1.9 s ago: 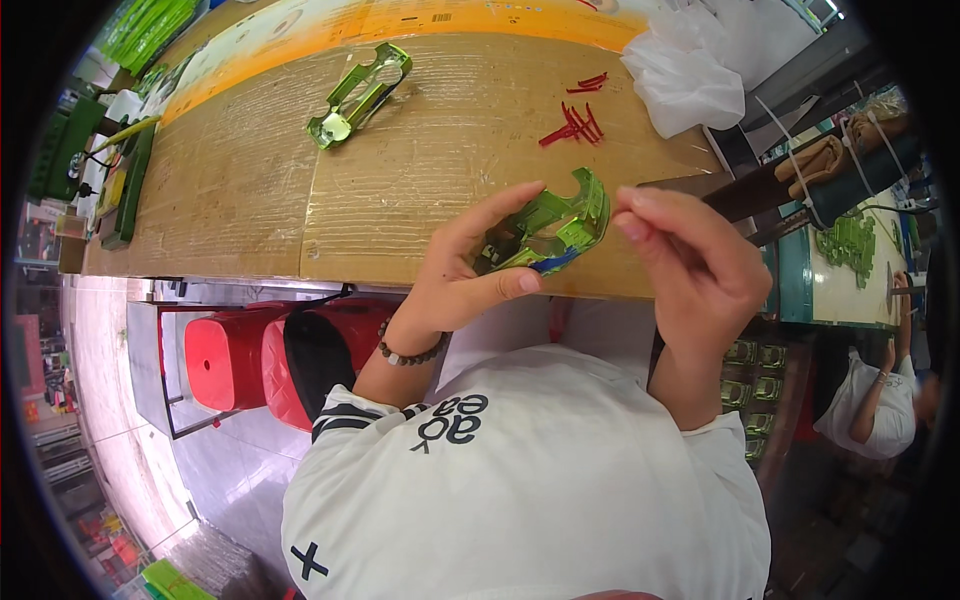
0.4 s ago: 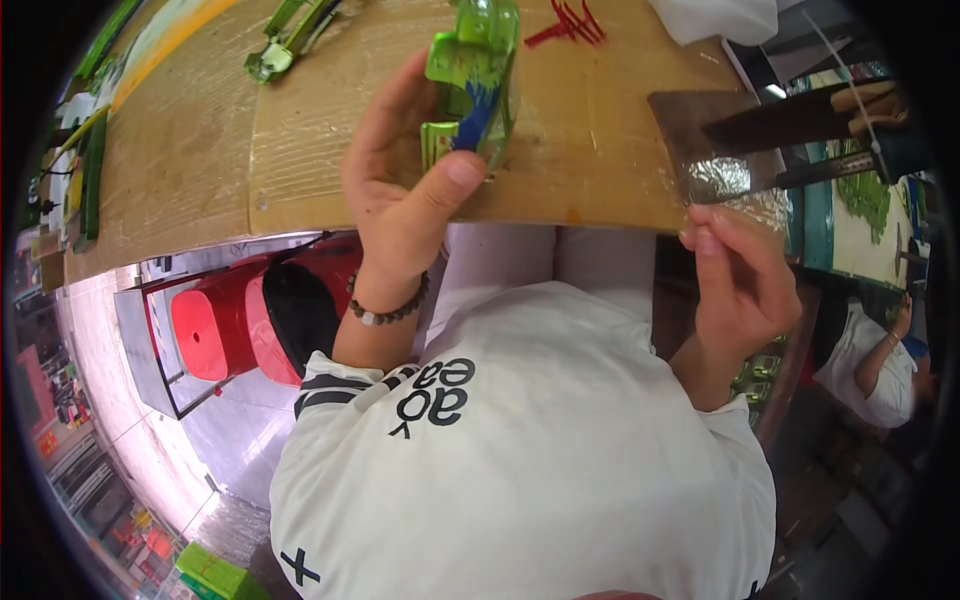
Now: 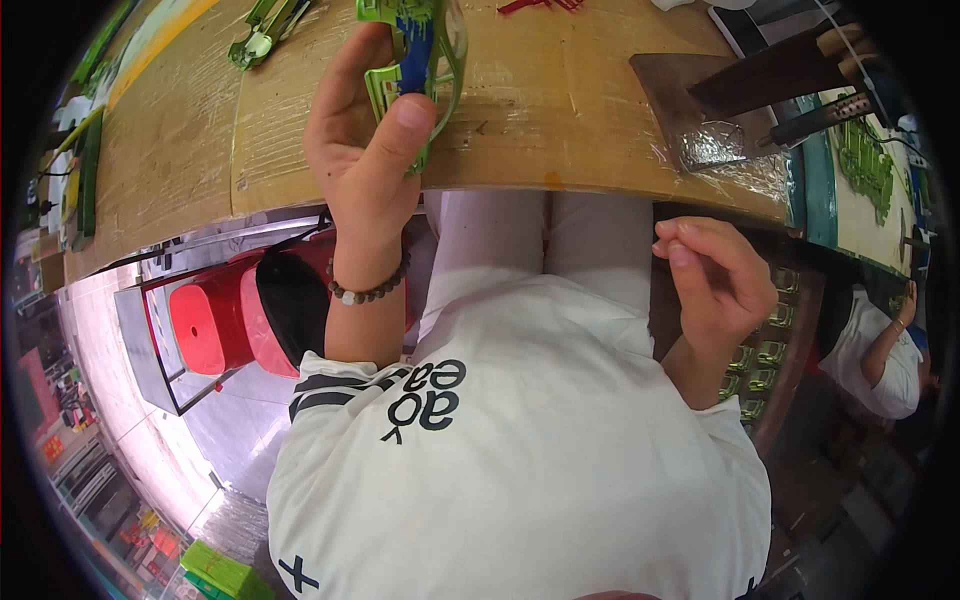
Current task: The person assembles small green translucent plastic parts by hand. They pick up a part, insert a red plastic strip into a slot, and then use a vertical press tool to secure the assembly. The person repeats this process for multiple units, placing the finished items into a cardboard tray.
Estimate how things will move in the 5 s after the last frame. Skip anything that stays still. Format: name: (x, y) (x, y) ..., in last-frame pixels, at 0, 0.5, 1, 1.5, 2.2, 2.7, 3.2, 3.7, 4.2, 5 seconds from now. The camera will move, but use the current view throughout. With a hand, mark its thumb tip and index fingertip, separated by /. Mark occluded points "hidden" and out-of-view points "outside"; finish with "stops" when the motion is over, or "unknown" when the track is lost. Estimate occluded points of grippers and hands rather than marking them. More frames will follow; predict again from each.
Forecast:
green toy car shell: (415, 60) (403, 57) (405, 61) (413, 52) (442, 68) (462, 81) (446, 83) (659, 273) (765, 231) (776, 232)
thin red plastic strip: hidden hidden hidden outside (520, 48) (510, 35) (492, 68) hidden hidden hidden
right hand: (670, 244)/(677, 229) (628, 163)/(631, 139) outside (569, 6)/outside (558, 46)/(529, 6) (500, 79)/(518, 12) (463, 119)/(493, 33) (727, 200)/(655, 155) (757, 185)/(710, 144) (750, 182)/(721, 152)

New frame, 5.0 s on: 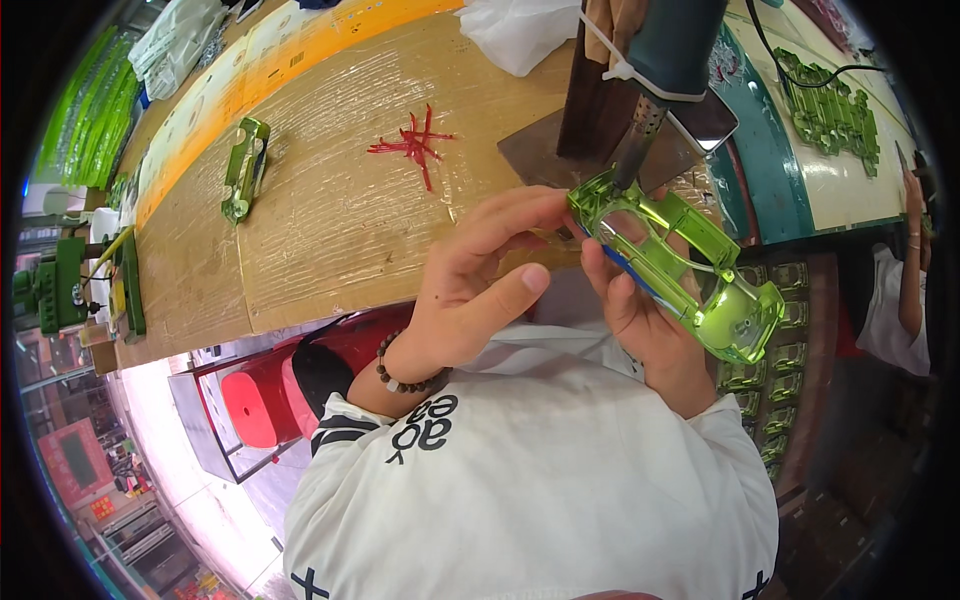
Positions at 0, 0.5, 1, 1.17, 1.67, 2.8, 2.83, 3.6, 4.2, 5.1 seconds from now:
green toy car shell: (675, 265) (658, 258) (672, 263) (667, 264) (669, 267) (656, 263) (657, 264) (771, 103) hidden hidden
green toy car shell: (246, 169) (246, 169) (246, 169) (246, 169) (246, 169) (246, 169) (246, 169) (246, 169) (246, 169) (299, 222)
left hand: (538, 273)/(560, 202) (534, 260)/(555, 200) (575, 247)/(593, 183) (576, 249)/(591, 183) (579, 251)/(593, 184) (568, 251)/(590, 188) (568, 251)/(589, 189) (413, 229)/(417, 186) (257, 180)/(209, 143) (332, 230)/(280, 189)
right hand: (656, 213)/(603, 200) (651, 201)/(599, 184) (685, 218)/(641, 183) (685, 216)/(635, 181) (689, 223)/(640, 182) (671, 196)/(625, 190) (672, 196)/(625, 190) (781, 94)/(786, 85) (713, 327)/(720, 315) (411, 146)/(412, 148)

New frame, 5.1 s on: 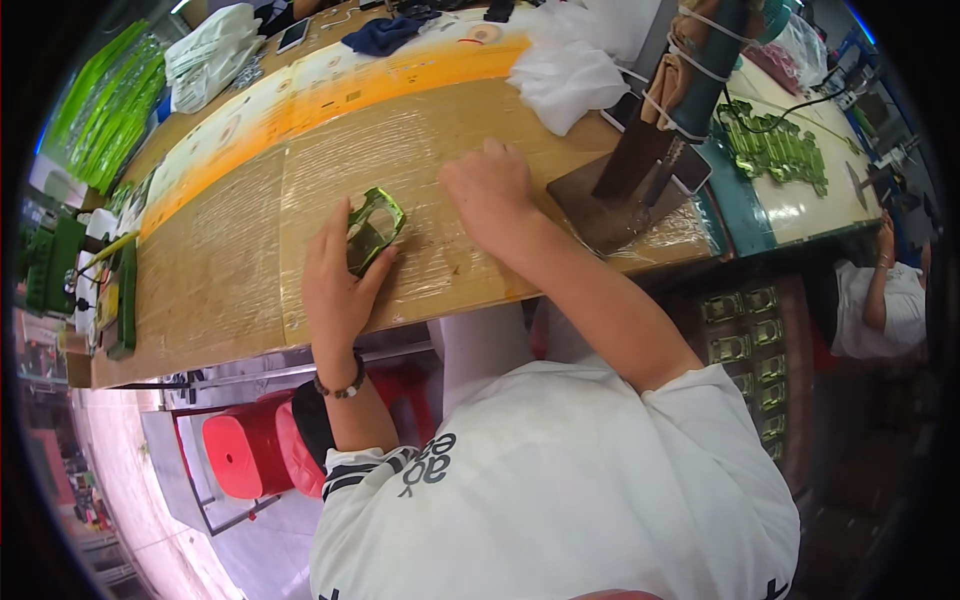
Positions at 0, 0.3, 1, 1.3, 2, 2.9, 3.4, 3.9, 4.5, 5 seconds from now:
green toy car shell: (372, 229) (366, 234) (363, 233) (361, 235) (405, 291) (453, 318) (470, 352) (464, 360) (613, 301) (631, 300)
thin red plastic strip: hidden hidden hidden (461, 178) (467, 237) (544, 288) (536, 319) (517, 318) hidden hidden
left hand: (390, 249)/(348, 201) (387, 253)/(343, 203) (386, 252)/(339, 203) (387, 255)/(339, 205) (463, 333)/(406, 241) (414, 290)/(517, 288) (429, 299)/(546, 329) (424, 330)/(526, 347) (594, 348)/(586, 261) (599, 334)/(577, 249)
right hand: (466, 185)/(465, 188) (475, 177)/(472, 176) (481, 183)/(471, 174) (476, 185)/(473, 168) (474, 236)/(453, 222) (561, 330)/(538, 269) (563, 373)/(526, 297) (530, 360)/(521, 336) (604, 340)/(643, 287) (652, 264)/(628, 254)

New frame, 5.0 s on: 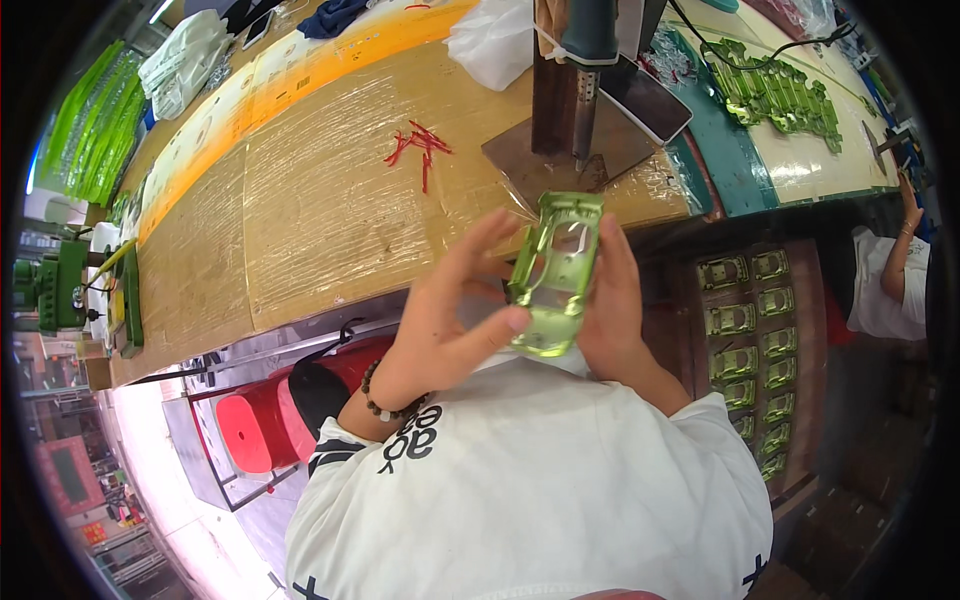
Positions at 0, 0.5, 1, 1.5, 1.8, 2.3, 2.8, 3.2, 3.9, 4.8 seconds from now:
green toy car shell: (555, 273) (620, 224) (622, 230) (618, 239) (621, 230) (633, 226) (642, 224) (635, 228) (653, 213) (656, 212)
left hand: (524, 313)/(499, 216) (538, 248)/(549, 181) (526, 258)/(549, 193) (507, 251)/(515, 198) (510, 250)/(511, 193) (514, 252)/(523, 197) (524, 258)/(534, 201) (537, 257)/(544, 183) (553, 261)/(559, 179) (556, 262)/(564, 179)
right hand: (608, 226)/(581, 214) (645, 164)/(590, 164) (640, 162)/(594, 162) (606, 171)/(558, 169) (609, 165)/(564, 167) (613, 169)/(563, 167) (618, 168)/(566, 169) (632, 163)/(580, 160) (638, 151)/(601, 157) (645, 150)/(604, 152)

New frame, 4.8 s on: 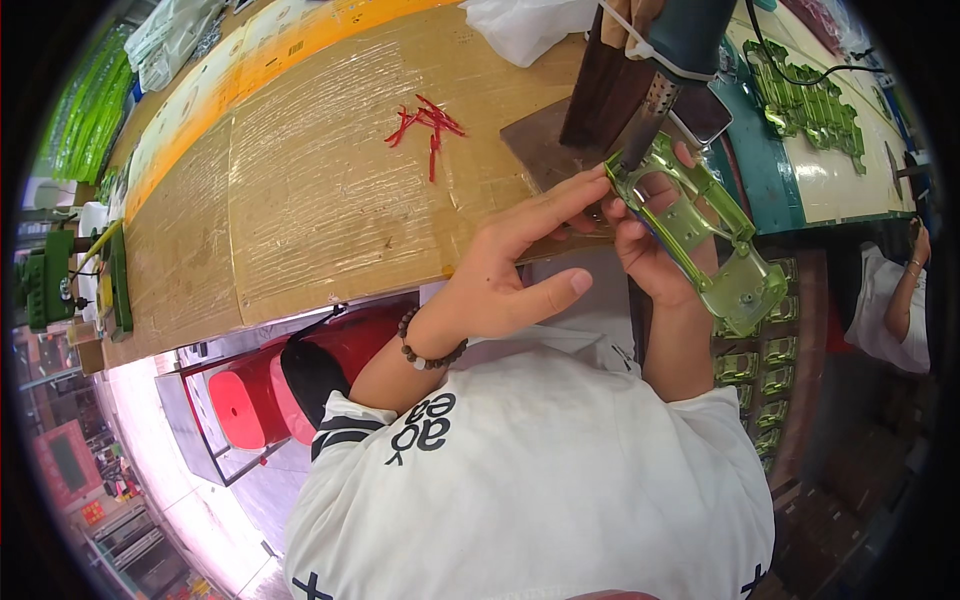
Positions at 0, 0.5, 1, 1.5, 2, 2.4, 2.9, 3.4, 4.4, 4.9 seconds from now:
green toy car shell: (694, 232) (680, 252) (773, 139) (736, 93) hidden hidden hidden hidden hidden hidden
red plastic stool: hidden hidden hidden hidden hidden hidden hidden (460, 376) (485, 358) (490, 348)
left hand: (581, 278)/(600, 184) (556, 251)/(554, 163) (538, 254)/(525, 160) (540, 258)/(523, 170) (533, 255)/(518, 173) (553, 229)/(548, 172) (388, 336)/(384, 320) (428, 383)/(435, 383) (452, 390)/(463, 389) (471, 366)/(474, 365)
right hand: (684, 155)/(644, 155) (694, 172)/(659, 174) (783, 103)/(774, 97) (734, 68)/(745, 57) (764, 64)/(771, 59) (801, 82)/(805, 70) (889, 220)/(878, 202) (577, 368)/(571, 288) (269, 274)/(254, 263) (222, 314)/(198, 286)

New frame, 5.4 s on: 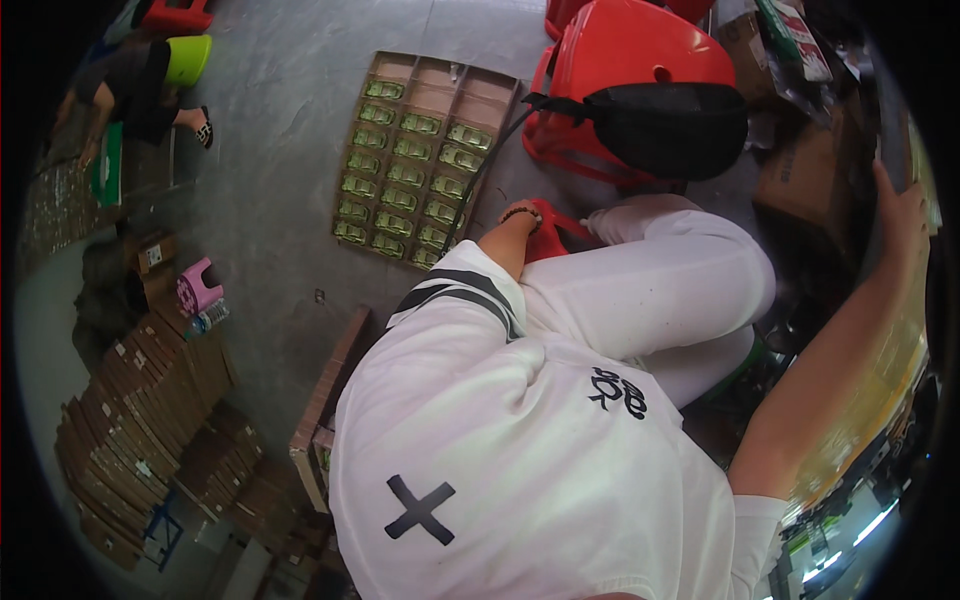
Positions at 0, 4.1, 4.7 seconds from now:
divided cardboard tray of green car shells: (420, 162) (417, 135) (411, 97)
red plastic stool: (552, 235) (526, 209) (526, 209)
left hand: (532, 214)/(527, 215) (419, 153)/(412, 155) (400, 119)/(390, 119)

